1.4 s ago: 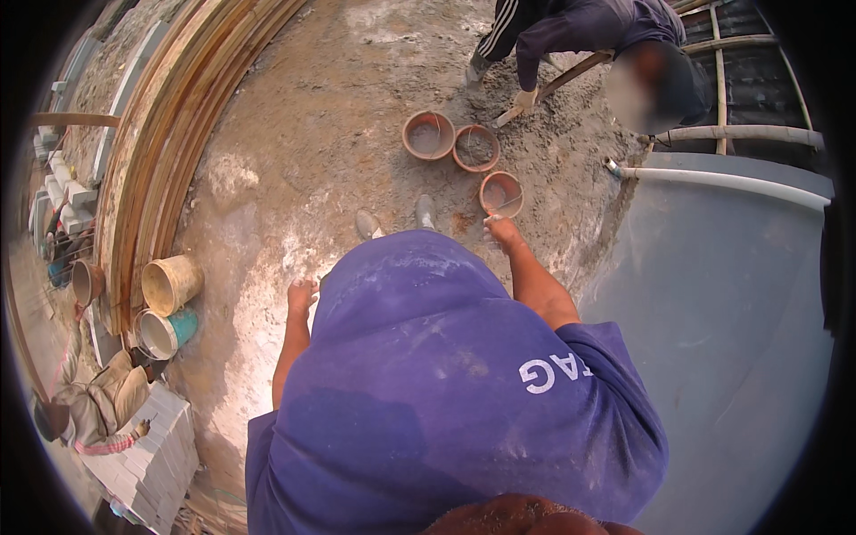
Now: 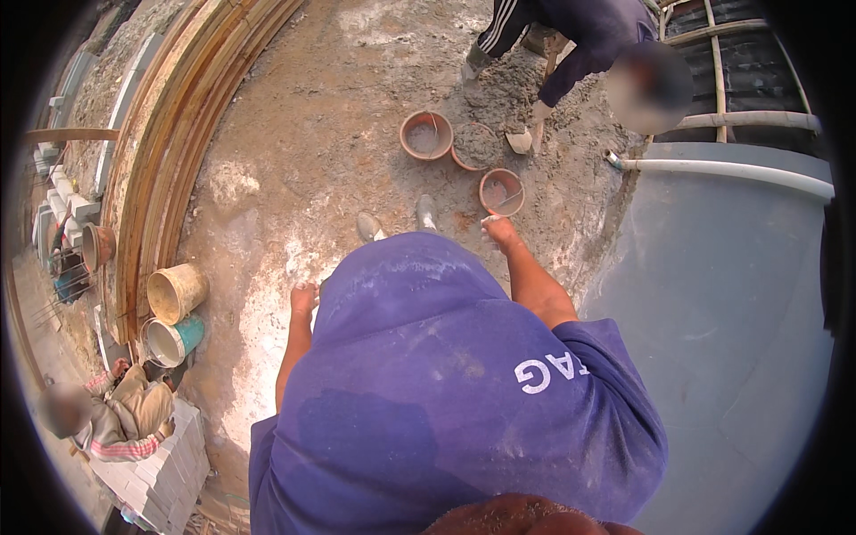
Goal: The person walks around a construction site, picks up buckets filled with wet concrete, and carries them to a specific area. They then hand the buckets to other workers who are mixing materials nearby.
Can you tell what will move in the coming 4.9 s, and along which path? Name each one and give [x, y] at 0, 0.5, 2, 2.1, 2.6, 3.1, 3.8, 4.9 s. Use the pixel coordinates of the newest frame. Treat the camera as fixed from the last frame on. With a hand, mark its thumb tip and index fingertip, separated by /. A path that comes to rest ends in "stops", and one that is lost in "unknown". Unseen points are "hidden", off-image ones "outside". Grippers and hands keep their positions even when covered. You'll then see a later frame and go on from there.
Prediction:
left hand: [314, 280]/[315, 282] [314, 280]/[316, 282] [315, 279]/[316, 281] [314, 279]/[315, 281] [310, 277]/[312, 277] [306, 274]/[308, 274] [308, 270]/[309, 272] [409, 133]/[398, 138]
right hand: [482, 222]/[484, 228] [482, 220]/[483, 224] [484, 217]/[485, 219] [485, 217]/[486, 220] [485, 223]/[484, 229] [479, 215]/[479, 219] [479, 223]/[477, 225] [462, 144]/[466, 147]

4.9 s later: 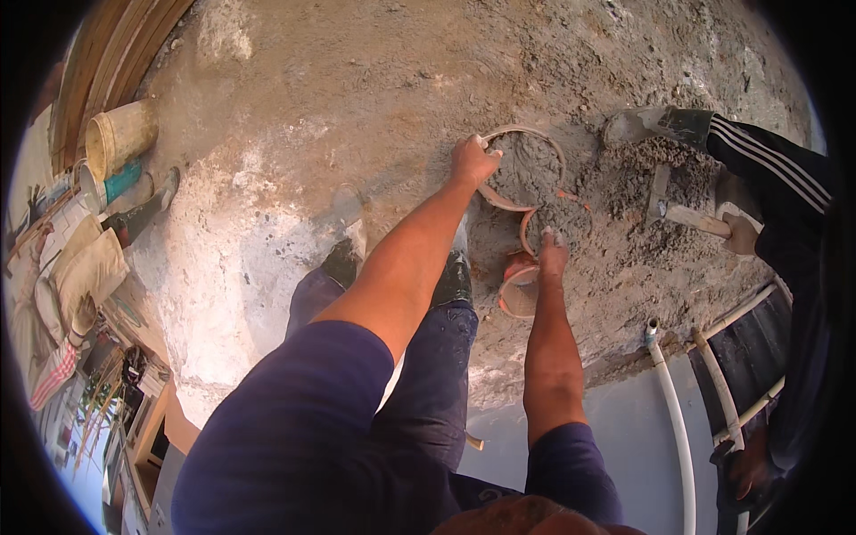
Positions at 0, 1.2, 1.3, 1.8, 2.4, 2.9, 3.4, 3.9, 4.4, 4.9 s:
terracotta plastic bucket: [520, 169] [151, 261] [141, 263] [145, 262] [92, 210] [55, 192] stops
orange plastic bucket: [555, 227] [366, 261] [332, 246] [152, 129] [38, 156] hidden hidden hidden hidden hidden
left hand: [500, 157]/[479, 142] [103, 297]/[113, 291] [92, 306]/[102, 300] [84, 309]/[88, 308] [34, 275]/[39, 266] [79, 253]/[84, 250] [101, 279]/[104, 276] [33, 198]/[39, 194] [45, 187]/[53, 183] unknown
right hand: [549, 233]/[549, 234] [410, 254]/[415, 274] [362, 232]/[373, 263] [114, 84]/[130, 100] unknown

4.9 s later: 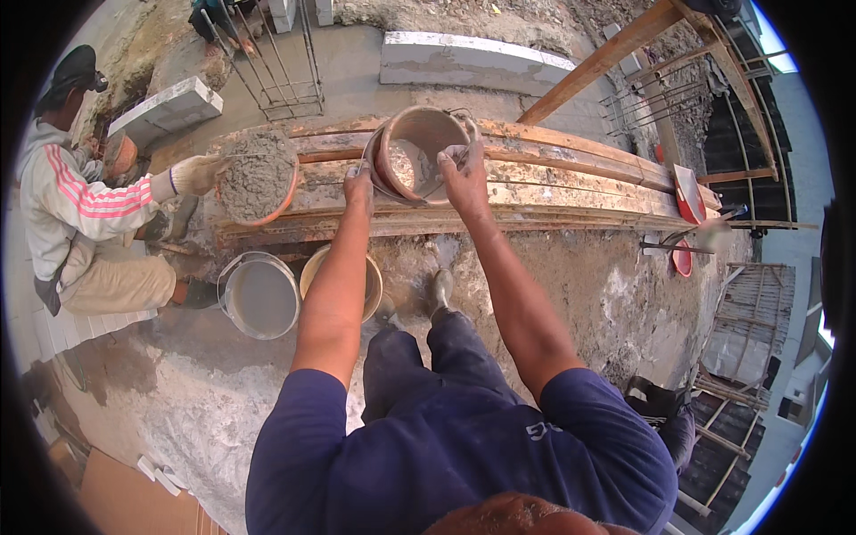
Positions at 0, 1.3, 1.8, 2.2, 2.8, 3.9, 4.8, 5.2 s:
orange plastic bucket: hidden [554, 447] [554, 447] [554, 447] [558, 445] [582, 434] [562, 324] [466, 270]
brown bucket with wire handle: [405, 167] [575, 341] [610, 377] [601, 384] [593, 388] stops
brown bucket with wire handle: [427, 152] [564, 462] [579, 429] [576, 419] stops
left hand: [363, 166]/[364, 165] [560, 339]/[556, 332] [604, 374]/[603, 370] [596, 381]/[594, 377] [569, 387]/[561, 377] [437, 489]/[436, 492] [417, 475]/[418, 473] [384, 427]/[386, 425]
right hand: [441, 158]/[468, 125] [587, 478]/[583, 477] [589, 444]/[587, 445] [582, 432]/[580, 433] [566, 457]/[563, 456] [606, 436]/[597, 434] [568, 303]/[566, 310] [492, 231]/[492, 239]

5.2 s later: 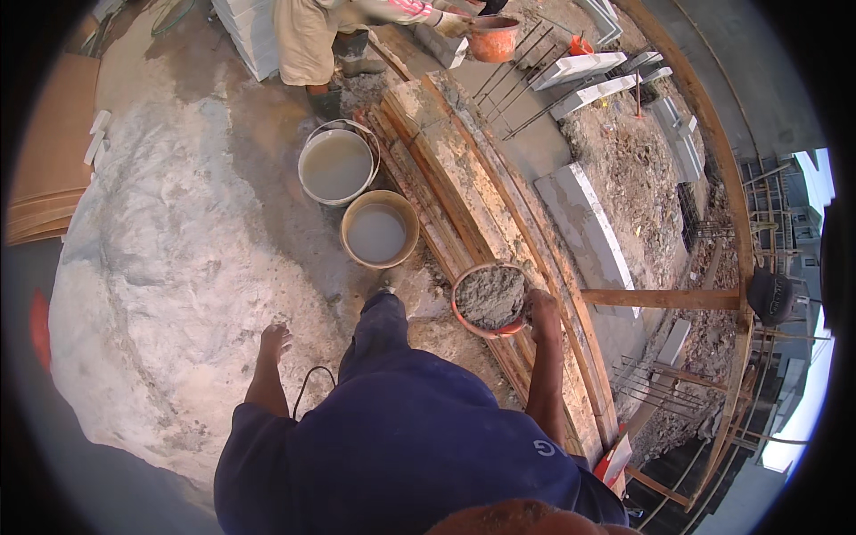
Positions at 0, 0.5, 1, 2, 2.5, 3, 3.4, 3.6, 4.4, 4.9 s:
orange plastic bucket: [491, 298] [479, 125] [490, 117] hidden hidden hidden hidden hidden hidden hidden
cement-stained bright orange bucket: [492, 39] [492, 39] [567, 77] [486, 443] [322, 524] [291, 496] [297, 513] [300, 527] [322, 530] [335, 527]
left hand: [284, 324]/[285, 326] [301, 260]/[301, 262] [466, 177]/[465, 178] [379, 240]/[375, 240] [487, 406]/[483, 397] [469, 459]/[468, 455] [478, 500]/[476, 495] [470, 490]/[469, 482] [376, 509]/[387, 503] [374, 506]/[385, 498]
right hand: [532, 295]/[526, 301] [503, 107]/[500, 116] [577, 103]/[572, 125] [460, 435]/[463, 438] [306, 504]/[297, 499] [266, 477]/[264, 469] [272, 495]/[272, 487] [278, 511]/[277, 505] [308, 520]/[306, 513] [324, 502]/[323, 498]

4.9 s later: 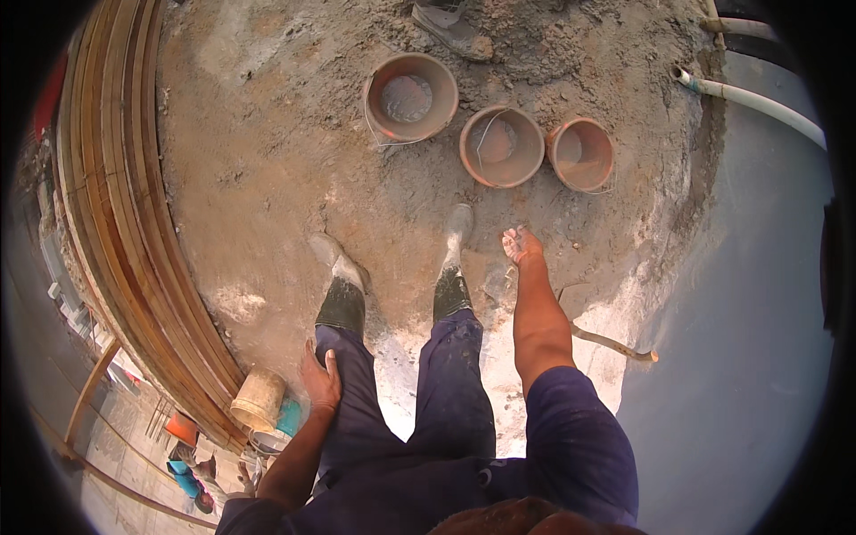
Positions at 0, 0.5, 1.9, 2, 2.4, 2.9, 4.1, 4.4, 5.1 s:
brown bucket with wire handle: [502, 147] [502, 147] [502, 147] [502, 147] [502, 147] [502, 147] [502, 147] [501, 152] [449, 187]
left hand: [331, 353]/[307, 341] [270, 354]/[253, 340] [224, 356]/[220, 345] [229, 367]/[226, 357] [242, 384]/[238, 373] [244, 395]/[240, 382] [240, 383]/[236, 370] [293, 416]/[289, 412] [369, 446]/[379, 443]
right hand: [518, 227]/[514, 228] [487, 333]/[484, 333] [538, 359]/[531, 351] [535, 359]/[528, 350] [527, 354]/[521, 347] [516, 354]/[510, 346] [496, 324]/[492, 320] [478, 178]/[495, 177] [432, 192]/[461, 190]

